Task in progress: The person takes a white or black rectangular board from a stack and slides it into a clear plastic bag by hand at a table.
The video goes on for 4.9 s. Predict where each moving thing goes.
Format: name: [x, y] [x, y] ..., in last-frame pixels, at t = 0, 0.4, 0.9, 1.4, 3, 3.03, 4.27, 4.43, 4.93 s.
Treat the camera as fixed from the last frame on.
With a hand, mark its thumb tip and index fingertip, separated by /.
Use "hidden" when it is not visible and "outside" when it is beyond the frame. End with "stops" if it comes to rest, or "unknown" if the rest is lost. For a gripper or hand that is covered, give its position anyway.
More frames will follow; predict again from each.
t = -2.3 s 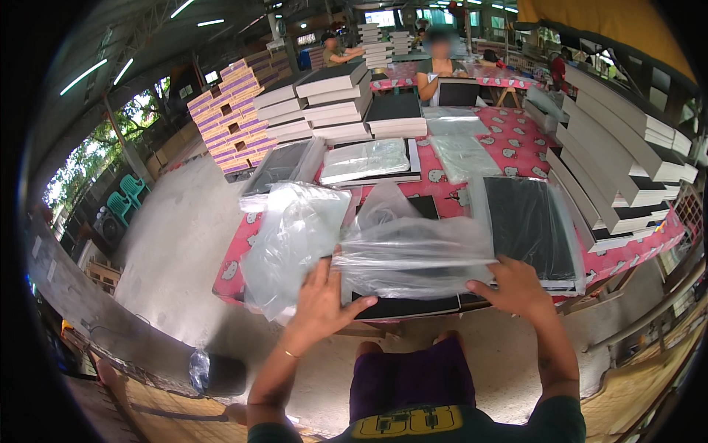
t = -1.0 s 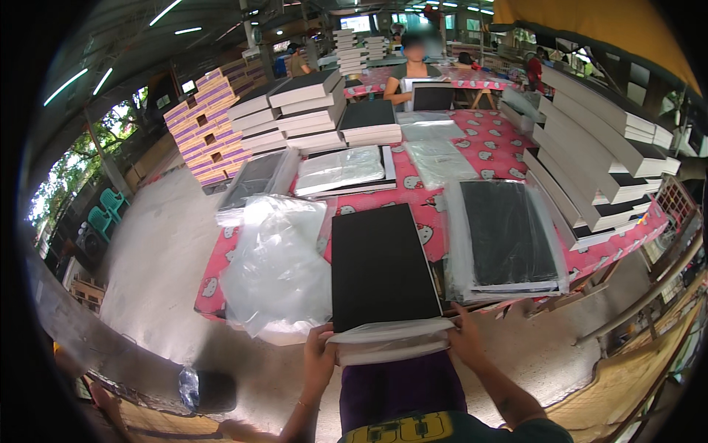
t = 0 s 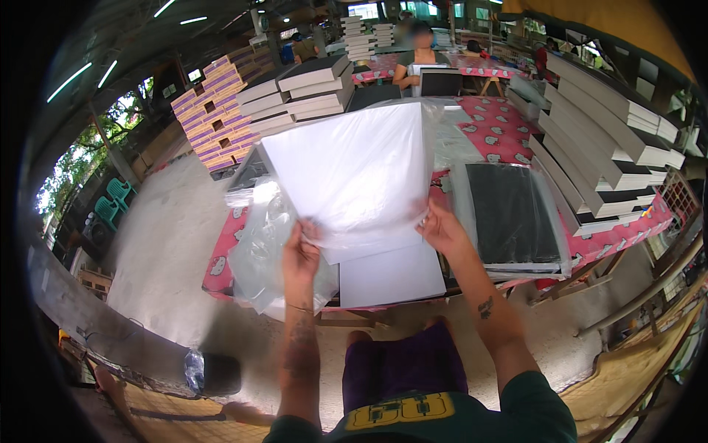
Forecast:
black and white board: [356, 177] [368, 194] [366, 196] [428, 156] [510, 218] stops
clear plastic bag: [358, 183] [369, 198] [367, 196] [428, 158] [507, 218] stops
clear plastic bag: hidden hidden hidden hidden [370, 240] [370, 238] [412, 305] [409, 311] [408, 330]
left hand: [296, 225]/[299, 218] [328, 238]/[324, 230] [306, 212]/[307, 214] [371, 236]/[372, 239] [352, 225]/[351, 230] [357, 231]/[355, 238] [352, 288]/[364, 290] [353, 301]/[369, 312] [338, 342]/[350, 333]
right hand: [430, 199]/[423, 196] [434, 216]/[437, 205] [429, 187]/[426, 182] [478, 215]/[473, 213] [383, 243]/[383, 245] [385, 243]/[384, 243] [467, 285]/[453, 292] [470, 281]/[456, 284] [475, 305]/[465, 313]

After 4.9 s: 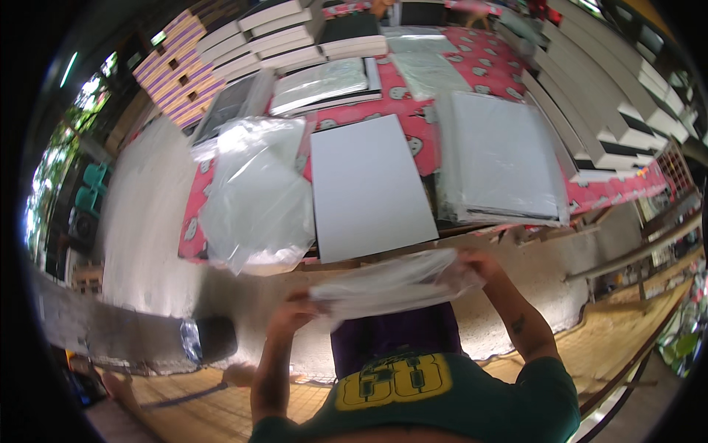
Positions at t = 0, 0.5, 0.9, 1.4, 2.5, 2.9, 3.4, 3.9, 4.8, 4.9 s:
black and white board: [368, 186] [368, 191] [366, 221] [340, 105] [509, 146] [499, 152] stops
clear plastic bag: [389, 284] [376, 261] [365, 246] [340, 109] [507, 148] [495, 153] stops
clear plastic bag: hidden hidden hidden hidden hidden hidden [256, 214] [269, 196] [446, 142] [456, 142]
left hand: [315, 303]/[326, 292] [322, 270]/[317, 253] [234, 254]/[236, 220] [282, 181]/[285, 175] [458, 185]/[462, 188] [380, 218]/[381, 206] [255, 196]/[254, 194] [256, 170]/[248, 177] [249, 194]/[239, 183] [249, 173]/[240, 172]
right hand: [463, 254]/[452, 262] [440, 251]/[439, 230] [505, 187]/[480, 161] [429, 152]/[422, 149] [554, 195]/[562, 181] [524, 197]/[535, 185] [424, 200]/[424, 186] [282, 172]/[279, 178] [499, 146]/[491, 135] [483, 164]/[475, 152]

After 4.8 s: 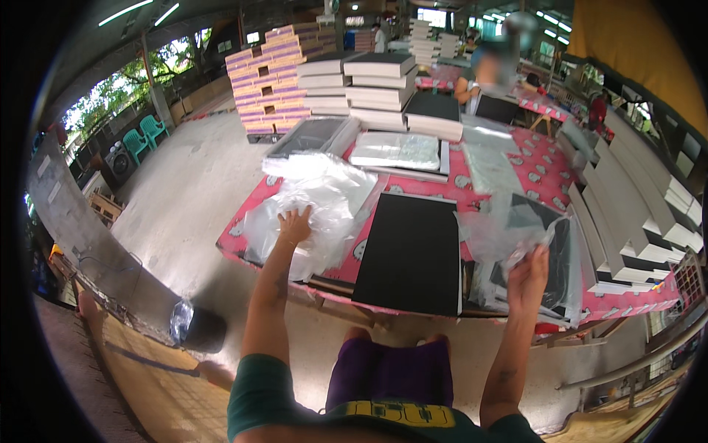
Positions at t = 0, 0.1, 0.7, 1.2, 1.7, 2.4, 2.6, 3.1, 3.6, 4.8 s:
black and white board: [412, 253] [412, 253] [412, 253] [412, 253] [412, 253] [412, 253] [443, 249] [451, 272] [423, 193] [544, 261]
clear plastic bag: [503, 238] [511, 240] [436, 287] [451, 257] [419, 302] [406, 338] [408, 322] [419, 314] [419, 197] [542, 261]
left hand: [317, 222]/[311, 209] [325, 205]/[317, 200] [397, 260]/[394, 264] [401, 253]/[395, 254] [386, 285]/[394, 295] [352, 313]/[356, 305] [355, 305]/[355, 290] [302, 279]/[321, 264] [352, 244]/[359, 242] [467, 284]/[467, 279]
right hand: [543, 250]/[539, 240] [527, 262]/[523, 252] [477, 284]/[474, 262] [495, 285]/[502, 277] [487, 320]/[476, 315] [458, 344]/[460, 332] [460, 329]/[469, 308] [524, 302]/[521, 272] [472, 253]/[465, 252] [531, 289]/[543, 279]

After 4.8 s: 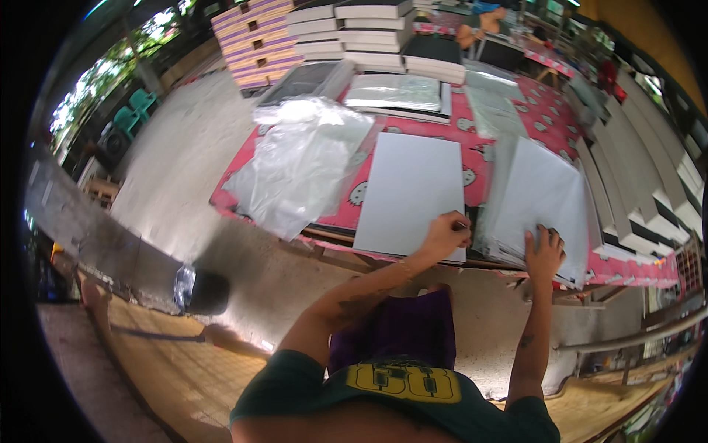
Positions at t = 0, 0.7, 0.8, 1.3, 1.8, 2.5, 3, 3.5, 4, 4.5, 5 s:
clear plastic bag: hidden [306, 158] [312, 160] [444, 203] [442, 195] [432, 208] [412, 213] [430, 207] [421, 281] [404, 260] [393, 291]
left hand: [459, 228]/[459, 222] [313, 131]/[309, 132] [359, 149]/[353, 151] [415, 214]/[414, 207] [401, 150]/[389, 168] [425, 215]/[423, 219] [348, 212]/[345, 197] [370, 210]/[367, 190] [353, 252]/[364, 244] [348, 261]/[358, 246] [324, 279]/[336, 276]
right hand: [528, 235]/[541, 224] [410, 218]/[403, 207] [406, 203]/[392, 198] [471, 185]/[457, 180] [496, 176]/[479, 167] [440, 230]/[441, 228] [472, 218]/[468, 201] [492, 231]/[500, 230] [478, 252]/[456, 252] [480, 272]/[461, 259] [464, 300]/[452, 288]

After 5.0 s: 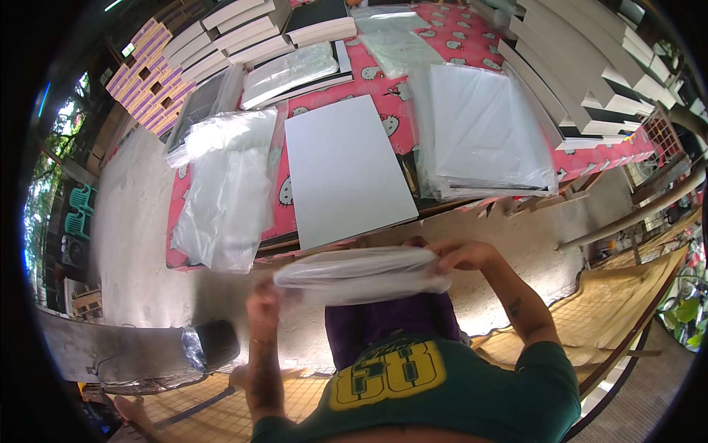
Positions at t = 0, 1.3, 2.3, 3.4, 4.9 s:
black and white board: [346, 169] [339, 209] [375, 70] [484, 126] [485, 122]
clear plastic bag: [360, 276] [362, 265] [375, 75] [480, 127] [482, 122]
left hand: [288, 292]/[298, 284] [279, 284]/[276, 263] [321, 148]/[323, 140] [405, 192]/[399, 179] [233, 187]/[240, 191]
right hand: [438, 256]/[421, 247] [446, 240]/[437, 220] [447, 104]/[438, 102] [532, 185]/[541, 174] [435, 161]/[432, 146]

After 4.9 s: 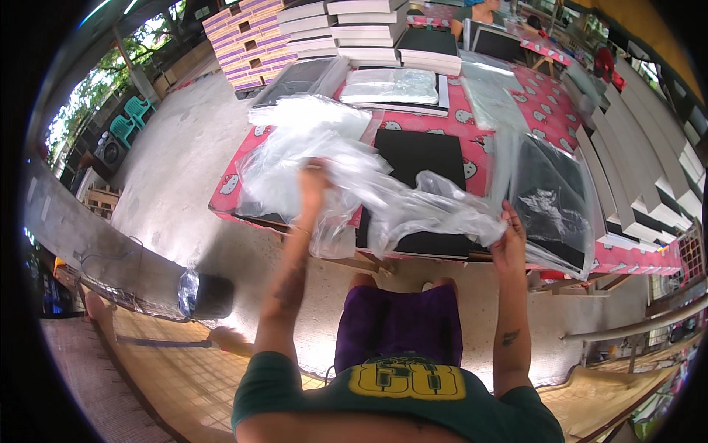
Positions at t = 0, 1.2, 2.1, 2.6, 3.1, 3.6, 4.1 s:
black and white board: [418, 188] [418, 188] [418, 188] [418, 188] [418, 188] [429, 187] [436, 220]
clear plastic bag: [437, 216] [463, 230] [438, 207] [434, 250] [399, 298] [410, 262] [425, 256]
crumpled clear plastic bag: [326, 183] [324, 181] [311, 178] stops
left hand: [322, 163]/[325, 169] [346, 198]/[340, 191] [382, 197]/[377, 171] [355, 209]/[381, 215] [341, 280]/[361, 275] [356, 249]/[357, 232] [313, 228]/[325, 204]
right hand: [504, 216]/[504, 202] [521, 218]/[509, 197] [508, 238]/[513, 231] [520, 247]/[507, 252] [472, 325]/[455, 312] [467, 268]/[475, 244] [526, 258]/[519, 224]

